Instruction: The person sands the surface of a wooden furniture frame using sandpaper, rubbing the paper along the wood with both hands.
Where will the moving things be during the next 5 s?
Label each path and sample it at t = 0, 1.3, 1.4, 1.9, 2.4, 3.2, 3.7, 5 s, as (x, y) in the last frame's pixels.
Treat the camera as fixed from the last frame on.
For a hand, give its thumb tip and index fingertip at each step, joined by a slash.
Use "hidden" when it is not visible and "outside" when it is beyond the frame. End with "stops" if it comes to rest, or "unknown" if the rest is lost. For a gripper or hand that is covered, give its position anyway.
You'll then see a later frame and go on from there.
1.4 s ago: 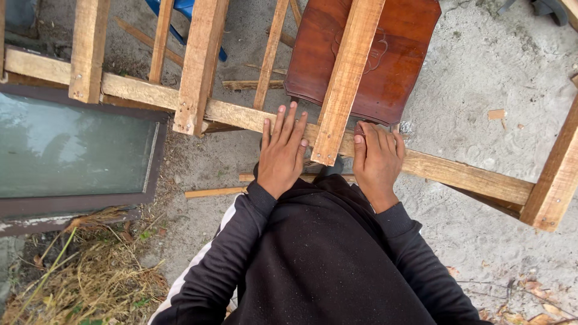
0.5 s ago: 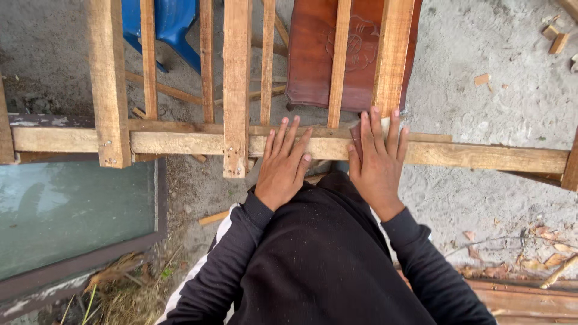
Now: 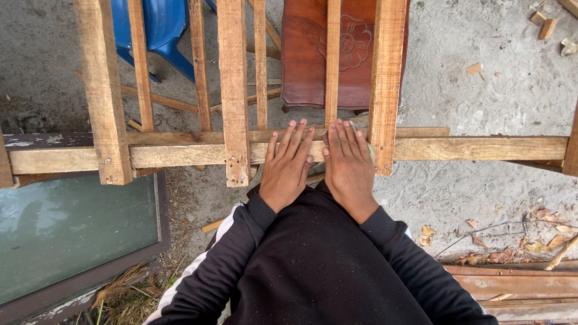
folded sandpaper with green print: (363, 153) (346, 139) (331, 143) (347, 137) (333, 139) (297, 139) (281, 142) (295, 145)
left hand: (311, 157)/(311, 129) (293, 155)/(292, 126) (301, 159)/(302, 129) (303, 155)/(293, 125) (283, 179)/(281, 146) (243, 160)/(240, 127) (242, 156)/(235, 124) (246, 159)/(254, 127)
right hand: (325, 148)/(332, 125) (324, 150)/(321, 129) (311, 151)/(308, 130) (323, 153)/(317, 131) (309, 155)/(305, 135) (275, 156)/(270, 137) (269, 161)/(260, 142) (285, 163)/(282, 145)

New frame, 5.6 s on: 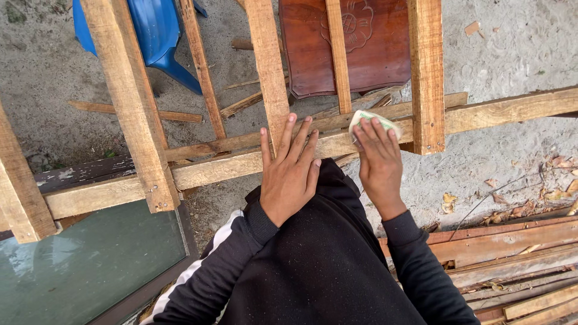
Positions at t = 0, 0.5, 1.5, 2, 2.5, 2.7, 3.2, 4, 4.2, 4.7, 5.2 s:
folded sandpaper with green print: (373, 127) (377, 122) (362, 122) (335, 144) (332, 150) (354, 149) (339, 144) (339, 126) (361, 123) (353, 122) (293, 145)
left hand: (315, 162)/(314, 134) (316, 158)/(316, 136) (313, 156)/(316, 126) (310, 156)/(314, 127) (311, 157)/(315, 130) (310, 158)/(315, 130) (321, 165)/(320, 140) (306, 145)/(311, 114) (296, 144)/(303, 111) (280, 154)/(274, 126) (252, 172)/(244, 143)
right hand: (359, 143)/(353, 127) (368, 134)/(365, 125) (349, 147)/(341, 134) (334, 162)/(326, 146) (328, 168)/(317, 157) (344, 158)/(336, 146) (333, 174)/(324, 159) (329, 159)/(321, 139) (352, 153)/(343, 131) (337, 147)/(328, 128) (291, 166)/(289, 140)

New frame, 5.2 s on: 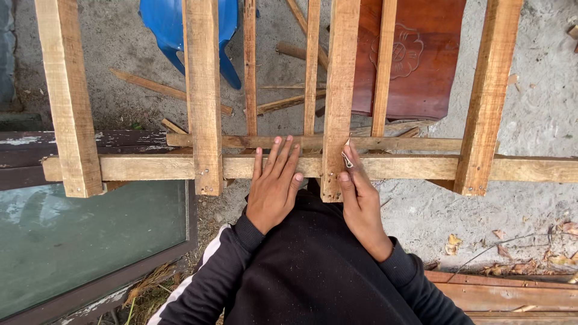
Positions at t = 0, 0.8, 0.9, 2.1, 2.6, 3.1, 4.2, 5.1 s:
folded sandpaper with green print: (348, 157) (304, 157) (297, 161) (262, 151) (273, 156) (260, 164) (274, 157) (265, 158)
left hand: (300, 174)/(297, 145) (251, 184)/(253, 159) (240, 178)/(242, 159) (218, 170)/(219, 140) (221, 169)/(222, 139) (220, 170)/(223, 141) (223, 173)/(230, 146) (228, 172)/(235, 142)
right hand: (341, 176)/(344, 151) (279, 175)/(280, 155) (267, 171)/(267, 148) (255, 173)/(249, 151) (256, 178)/(251, 156) (259, 185)/(248, 167) (274, 178)/(263, 159) (257, 184)/(253, 162)

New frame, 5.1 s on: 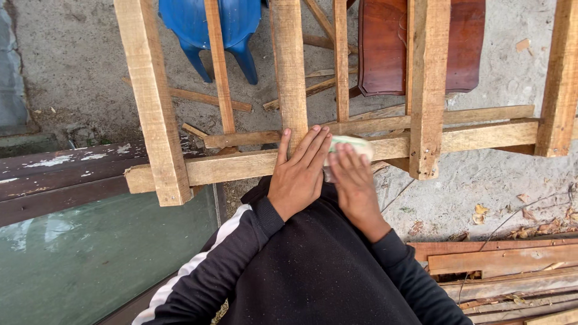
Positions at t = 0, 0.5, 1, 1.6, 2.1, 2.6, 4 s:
folded sandpaper with green print: (350, 148) (360, 143) (384, 138) (369, 143) (373, 141) (391, 141) (381, 136)
left hand: (320, 165)/(328, 134) (319, 165)/(328, 133) (320, 164)/(333, 137) (318, 166)/(329, 140) (318, 166)/(331, 140) (333, 168)/(336, 141) (332, 157)/(338, 135)
right hand: (342, 175)/(338, 154) (358, 164)/(353, 145) (366, 162)/(365, 141) (365, 163)/(362, 145) (355, 167)/(352, 147) (362, 153)/(362, 131) (364, 153)/(363, 132)

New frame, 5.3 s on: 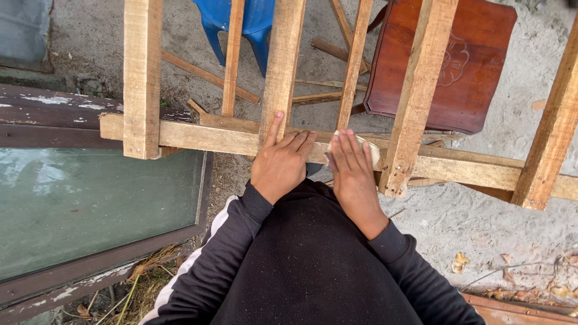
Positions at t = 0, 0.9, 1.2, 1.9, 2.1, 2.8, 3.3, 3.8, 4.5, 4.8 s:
folded sandpaper with green print: (357, 151) (337, 146) (333, 145) (317, 140) (323, 141) (326, 142) (318, 134) (314, 135) (351, 143) (351, 146)
left hand: (303, 149)/(311, 130) (282, 147)/(290, 113) (279, 147)/(287, 114) (276, 150)/(280, 114) (275, 154)/(280, 118) (274, 154)/(278, 117) (241, 144)/(241, 110) (241, 145)/(243, 112) (294, 165)/(298, 130) (297, 161)/(302, 131)
right hand: (329, 161)/(333, 136) (307, 154)/(310, 129) (313, 152)/(313, 128) (294, 152)/(296, 130) (311, 153)/(316, 129) (311, 154)/(312, 129) (302, 144)/(311, 121) (295, 153)/(292, 126) (336, 157)/(336, 131) (335, 160)/(336, 137)

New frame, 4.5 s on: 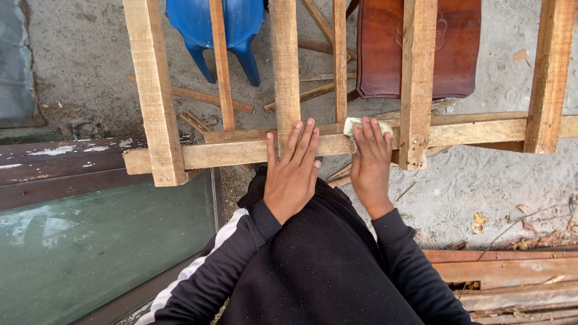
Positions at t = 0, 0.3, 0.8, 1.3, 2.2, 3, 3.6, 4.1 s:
folded sandpaper with green print: (365, 130) (366, 133) (353, 127) (325, 136) (291, 142) (230, 154) (216, 147) (194, 146)
left hand: (318, 162)/(316, 129) (320, 158)/(319, 129) (290, 158)/(277, 126) (247, 164)/(238, 135) (273, 168)/(265, 134) (176, 174)/(166, 137) (176, 171)/(151, 137) (150, 185)/(127, 157)
right hand: (353, 147)/(349, 123) (353, 150)/(350, 128) (334, 149)/(330, 125) (318, 154)/(309, 132) (276, 163)/(272, 136) (217, 172)/(204, 148) (209, 163)/(197, 140) (189, 160)/(185, 136)

